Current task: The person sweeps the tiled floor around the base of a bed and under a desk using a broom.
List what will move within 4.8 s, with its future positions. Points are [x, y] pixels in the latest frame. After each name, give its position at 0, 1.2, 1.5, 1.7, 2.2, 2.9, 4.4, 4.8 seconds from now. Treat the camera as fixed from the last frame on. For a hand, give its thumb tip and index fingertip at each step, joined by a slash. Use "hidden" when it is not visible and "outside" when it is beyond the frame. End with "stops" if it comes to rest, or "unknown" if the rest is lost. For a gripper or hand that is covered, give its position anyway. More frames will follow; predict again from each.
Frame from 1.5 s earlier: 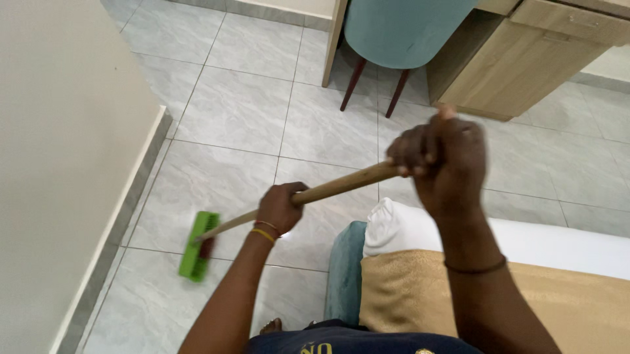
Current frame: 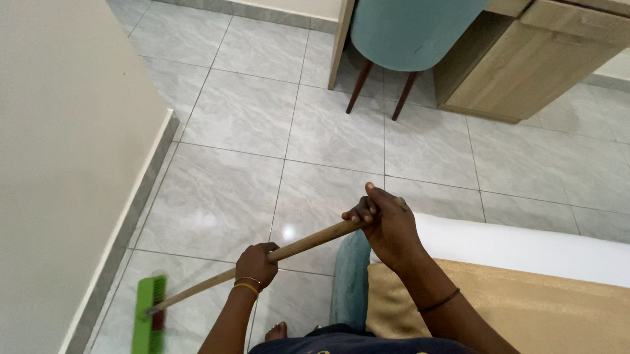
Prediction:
green broom with wooden handle: [224, 276] [214, 294] [267, 251] [290, 228] [202, 239] [300, 222] [344, 219] [236, 269]
left hand: [273, 258]/[280, 252] [263, 268]/[267, 262] [315, 224]/[323, 218] [332, 214]/[342, 208] [255, 216]/[258, 211] [361, 202]/[361, 203] [351, 212]/[349, 210] [297, 241]/[293, 235]
right hand: [373, 182]/[381, 207] [359, 196]/[369, 222] [442, 139]/[462, 187] [427, 171]/[426, 221] [345, 153]/[345, 169] [499, 100]/[510, 156] [414, 160]/[416, 202] [402, 159]/[405, 189]

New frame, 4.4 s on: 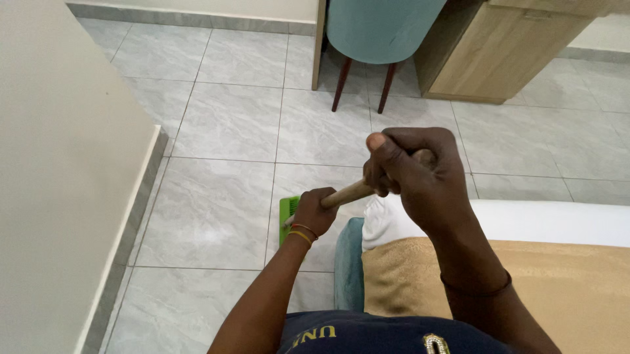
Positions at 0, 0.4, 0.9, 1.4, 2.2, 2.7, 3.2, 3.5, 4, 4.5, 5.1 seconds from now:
green broom with wooden handle: [332, 201] [236, 264] [256, 274] [297, 250] [314, 190] [293, 154] [216, 202] [275, 145] [306, 127] [263, 169] [360, 112]
left hand: [342, 197]/[340, 195] [294, 232]/[289, 227] [305, 248]/[311, 245] [348, 232]/[355, 230] [357, 185]/[363, 181] [349, 161]/[355, 156] [261, 207]/[264, 205] [332, 153]/[338, 148] [360, 140]/[367, 135] [296, 179]/[300, 180] [355, 139]/[360, 141]
right hand: [380, 129]/[388, 169] [379, 136]/[385, 164] [402, 156]/[418, 187] [472, 154]/[486, 202] [500, 76]/[501, 128] [467, 33]/[459, 74] [325, 122]/[324, 136] [413, 3]/[422, 36] outside/[451, 26] [373, 85]/[382, 102] [423, 25]/[434, 57]

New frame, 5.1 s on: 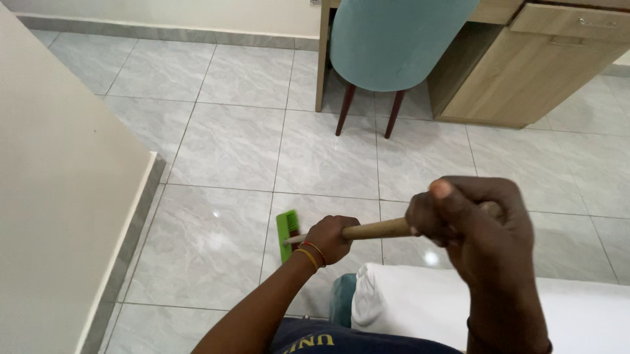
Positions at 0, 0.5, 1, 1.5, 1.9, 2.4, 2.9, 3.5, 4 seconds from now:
green broom with wooden handle: [351, 233] [223, 253] [259, 255] [290, 242] [214, 268] [249, 250] [307, 224] [197, 264] [307, 232]
left hand: [350, 234]/[357, 236] [271, 244]/[277, 241] [323, 246]/[328, 248] [359, 247]/[365, 246] [271, 249]/[276, 248] [306, 230]/[314, 224] [370, 223]/[375, 217] [251, 254]/[248, 251] [359, 220]/[364, 214]
right hand: [434, 184]/[449, 235] [363, 190]/[364, 213] [423, 154]/[439, 199] [504, 178]/[506, 247] [348, 186]/[349, 209] [382, 145]/[393, 187] [499, 150]/[487, 206] [286, 204]/[289, 228] [456, 115]/[463, 172]

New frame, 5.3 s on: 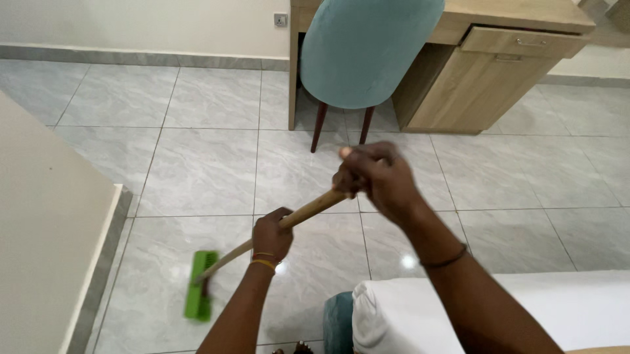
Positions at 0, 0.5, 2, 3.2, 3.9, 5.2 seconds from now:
green broom with wooden handle: [245, 247] [284, 222] [288, 242] [336, 225] [226, 259] [182, 304]
left hand: [287, 220]/[292, 215] [333, 200]/[339, 197] [346, 222]/[347, 217] [348, 226]/[347, 218] [277, 244]/[278, 243] [229, 285]/[229, 283]
right hand: [345, 151]/[355, 181] [424, 126]/[435, 167] [473, 141]/[466, 183] [399, 196]/[406, 233] [309, 215]/[319, 234] [286, 235]/[288, 255]

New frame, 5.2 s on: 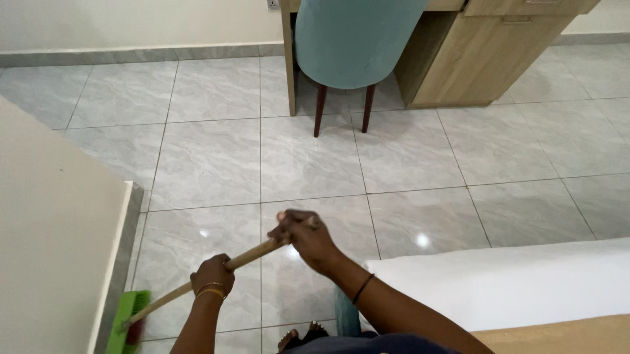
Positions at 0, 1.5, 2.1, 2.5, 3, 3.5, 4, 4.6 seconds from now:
green broom with wooden handle: [183, 289] [190, 253] [338, 183] [303, 188] [201, 262] [277, 220] [189, 239] [296, 202]
left hand: [231, 267]/[231, 265] [241, 228]/[237, 224] [354, 183]/[358, 173] [313, 192]/[310, 188] [253, 243]/[248, 238] [345, 200]/[344, 192] [238, 222]/[238, 216] [355, 191]/[353, 185]
right hand: [280, 214]/[284, 234] [249, 192]/[253, 209] [344, 121]/[349, 146] [347, 112]/[356, 146] [271, 208]/[278, 224] [409, 135]/[407, 163] [266, 179]/[267, 196] [426, 108]/[446, 147]

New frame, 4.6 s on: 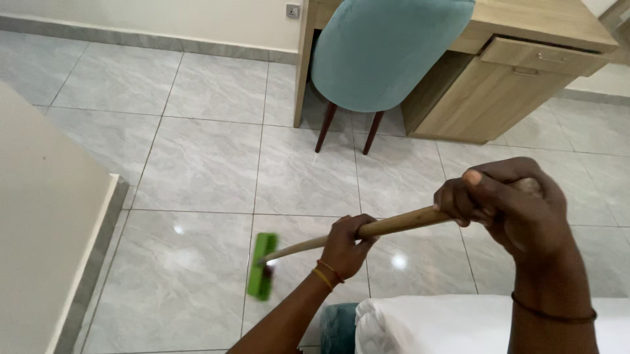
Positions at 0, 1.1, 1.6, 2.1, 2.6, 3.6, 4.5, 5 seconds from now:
green broom with wooden handle: [317, 242] [206, 285] [350, 257] [237, 259] [244, 273] [249, 272] [372, 256] [295, 254]
left hand: [373, 233]/[372, 227] [252, 269]/[261, 264] [358, 248]/[369, 236] [289, 238]/[292, 230] [287, 257]/[296, 252] [302, 254]/[307, 248] [378, 250]/[385, 245] [348, 243]/[355, 238]
right hand: [481, 175]/[498, 218] [319, 234]/[320, 255] [377, 265]/[379, 285] [327, 219]/[323, 243] [352, 241]/[346, 260] [414, 222]/[416, 256] [394, 256]/[398, 261] [483, 216]/[483, 239]

